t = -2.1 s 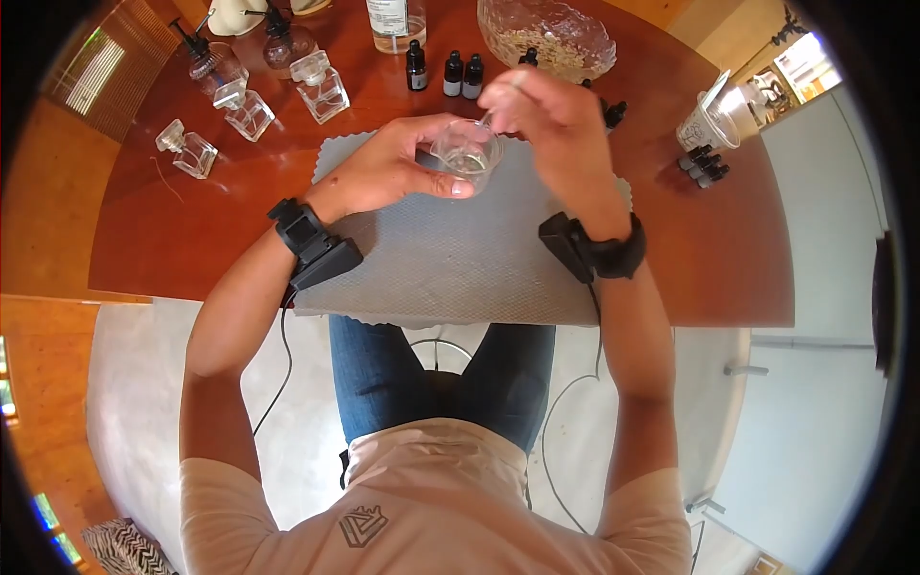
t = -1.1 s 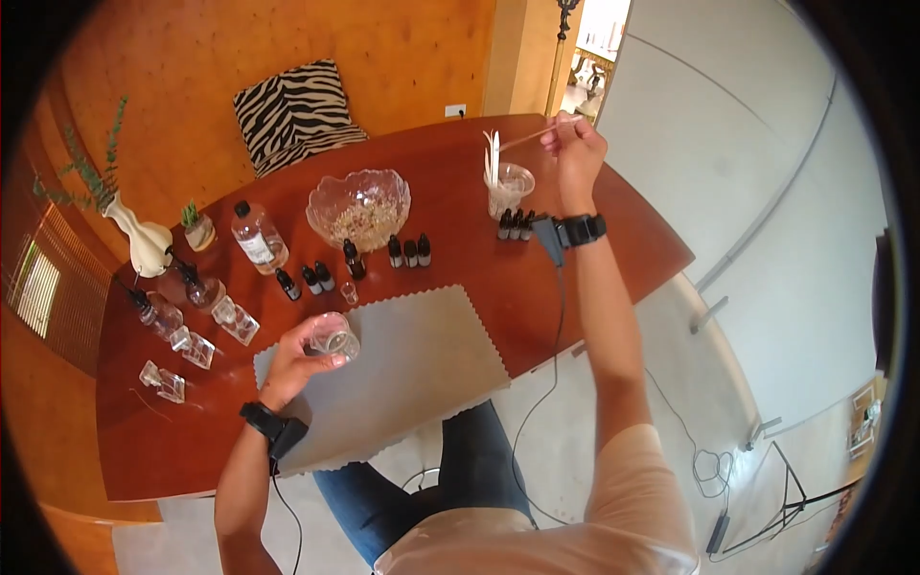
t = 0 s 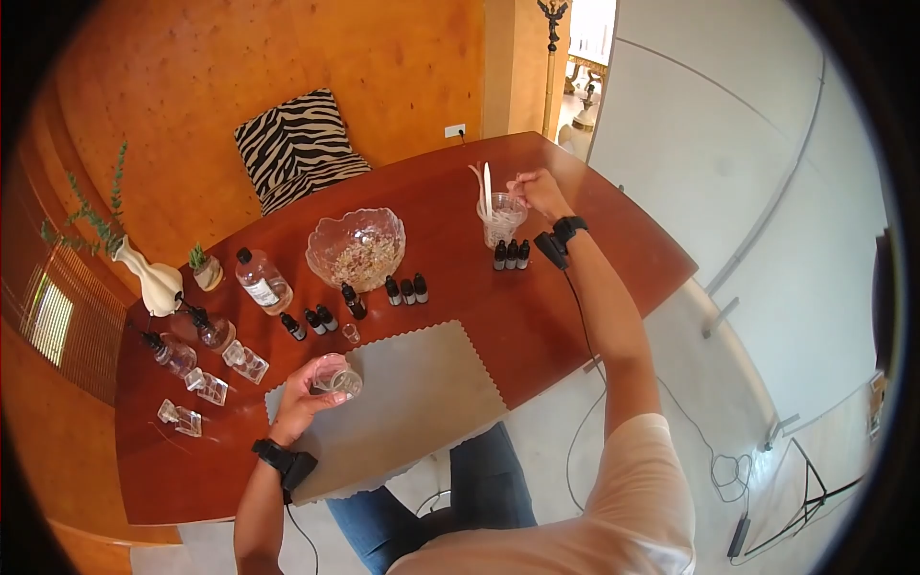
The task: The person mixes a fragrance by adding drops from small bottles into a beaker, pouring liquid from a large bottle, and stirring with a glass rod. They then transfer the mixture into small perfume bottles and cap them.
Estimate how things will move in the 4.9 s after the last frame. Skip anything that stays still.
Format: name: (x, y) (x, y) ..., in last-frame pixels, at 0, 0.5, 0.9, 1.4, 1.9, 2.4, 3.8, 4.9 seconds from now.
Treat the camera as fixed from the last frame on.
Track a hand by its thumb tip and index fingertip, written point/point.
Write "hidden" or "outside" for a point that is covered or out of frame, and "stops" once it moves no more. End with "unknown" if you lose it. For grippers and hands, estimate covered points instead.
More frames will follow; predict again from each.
left hand: (348, 398)/(341, 360) (343, 399)/(339, 361) (345, 398)/(339, 359) (345, 398)/(339, 357) (345, 396)/(339, 357) (345, 396)/(338, 355) (229, 376)/(202, 342) (253, 372)/(246, 358)
right hand: (508, 185)/(512, 189) (419, 325)/(416, 329) (335, 344)/(347, 359) (338, 357)/(357, 373) (339, 357)/(358, 375) (338, 352)/(357, 372) (294, 331)/(301, 335) (206, 332)/(217, 328)

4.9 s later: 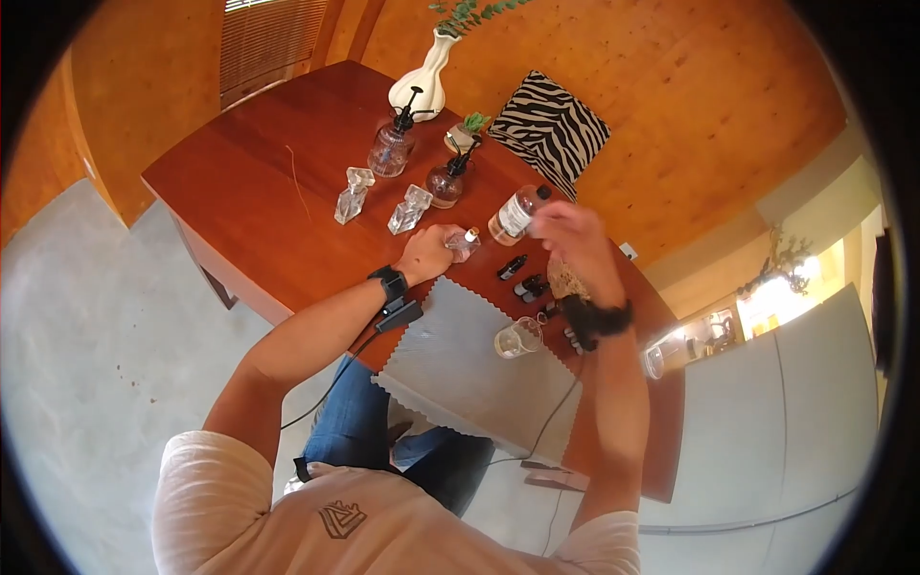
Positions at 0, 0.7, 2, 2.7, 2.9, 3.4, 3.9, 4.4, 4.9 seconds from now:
spray pump with dip tube: (473, 234) (464, 231) hidden (513, 223) (603, 300) (574, 386) stops
right hand: (539, 224)/(539, 228) (604, 382)/(602, 381) (467, 232)/(477, 232) (520, 228)/(524, 227) (599, 306)/(601, 301) (575, 391)/(580, 381) (546, 369)/(556, 335) (515, 357)/(525, 317) (507, 343)/(518, 314)

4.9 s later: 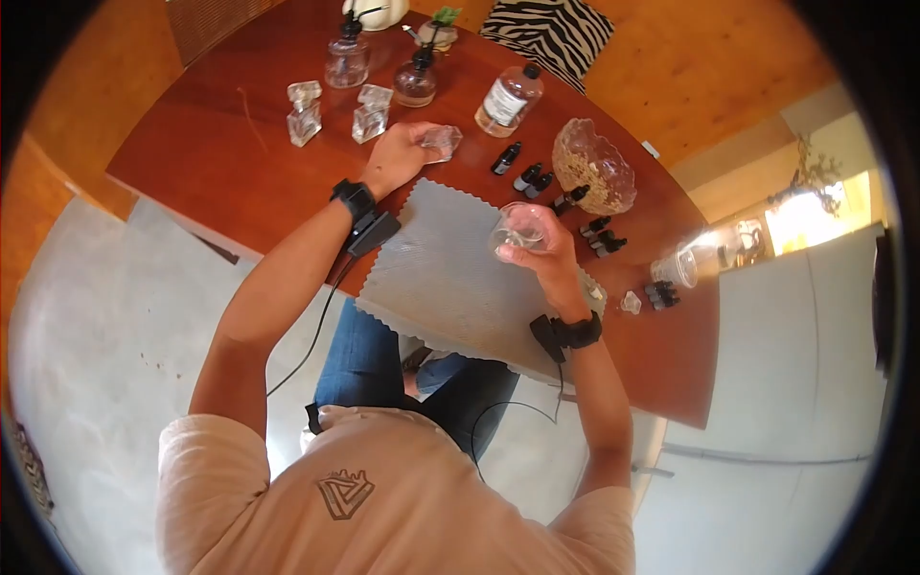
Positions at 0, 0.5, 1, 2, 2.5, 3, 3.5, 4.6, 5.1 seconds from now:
small glass beaker: (519, 231) (494, 130) (512, 228) (504, 231) stops
small clear plastic funnel: hidden hidden hidden hidden (708, 261) (615, 153) (460, 114) (441, 125) (448, 125)
right hand: (504, 247)/(515, 211) (473, 142)/(484, 112) (494, 254)/(510, 212) (688, 272)/(690, 268) (708, 259)/(705, 259) (615, 146)/(603, 144) (458, 112)/(459, 111) (437, 128)/(432, 117) (551, 151)/(548, 105)

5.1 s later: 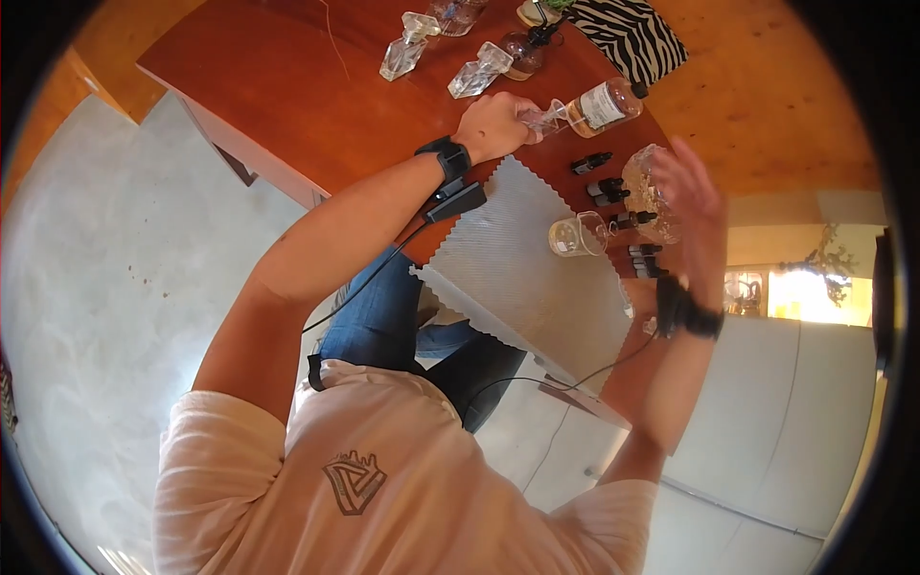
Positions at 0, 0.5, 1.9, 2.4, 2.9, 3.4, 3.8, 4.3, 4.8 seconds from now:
right hand: (662, 188)/(667, 143) (574, 270)/(605, 214) (548, 101)/(562, 95) (615, 105)/(612, 132) (642, 211)/(641, 184) (562, 120)/(562, 109) (569, 120)/(564, 111) (605, 139)/(605, 93) (610, 167)/(610, 127)

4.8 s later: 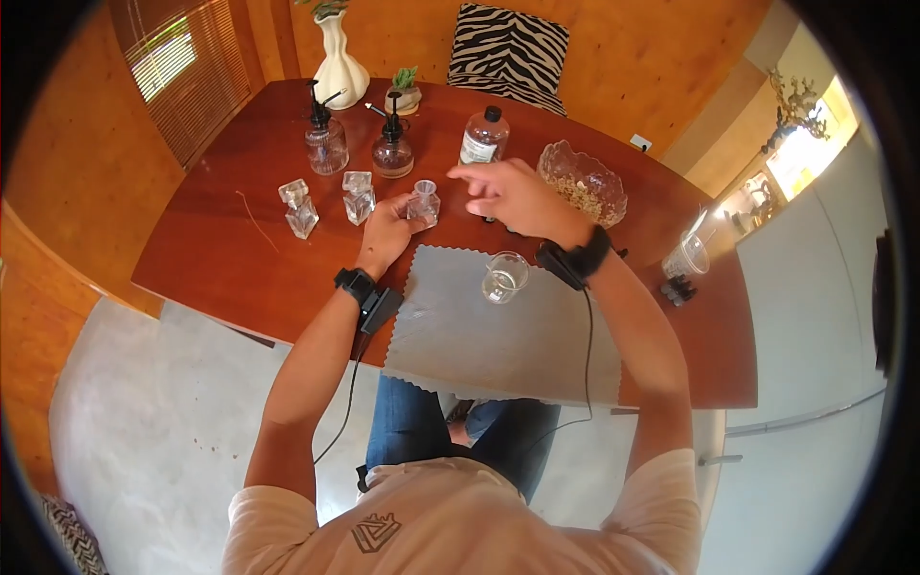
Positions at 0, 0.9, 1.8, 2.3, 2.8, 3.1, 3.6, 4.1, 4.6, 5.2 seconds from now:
small glass beaker: (503, 277) (503, 277) (507, 277) (501, 235) (466, 189) (461, 188) (457, 182) (449, 179) (448, 180) (501, 248)
right hand: (475, 210)/(457, 176) (424, 195)/(428, 178) (501, 305)/(512, 249) (489, 247)/(496, 209) (452, 205)/(449, 179) (452, 208)/(446, 183) (454, 205)/(448, 184) (454, 200)/(446, 178) (451, 204)/(445, 180) (496, 267)/(496, 226)

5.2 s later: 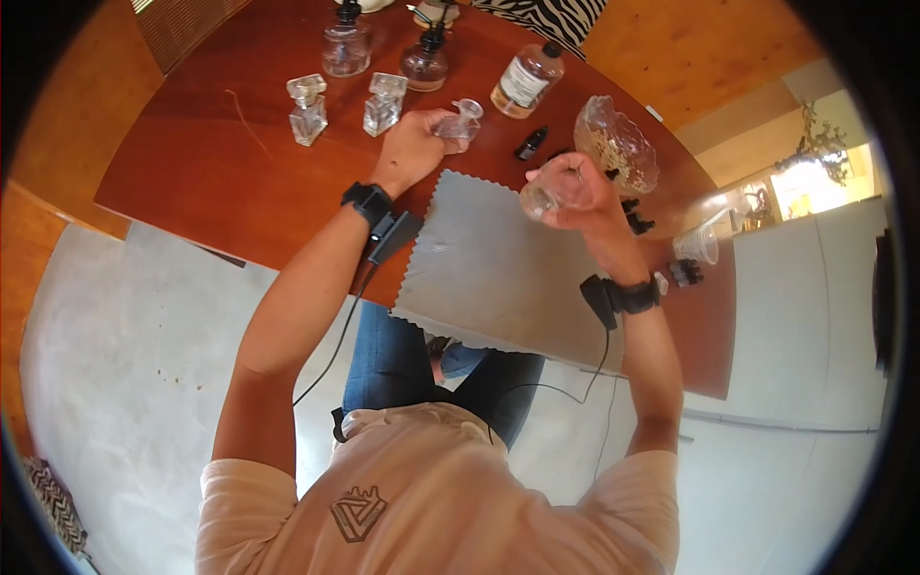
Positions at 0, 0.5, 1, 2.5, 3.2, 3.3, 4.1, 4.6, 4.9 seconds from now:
small glass beaker: (553, 193) (588, 246) stops
small clear plastic funnel: (469, 109) (463, 109) (462, 109) (467, 106) (611, 131) (646, 159) (726, 241) hidden hidden
right hand: (548, 213)/(551, 167) (584, 267)/(594, 222) (596, 213)/(594, 158) (465, 120)/(469, 106) (645, 125)/(618, 144) (674, 151)/(643, 168) (727, 239)/(726, 240) (667, 291)/(671, 281) (631, 286)/(638, 271)

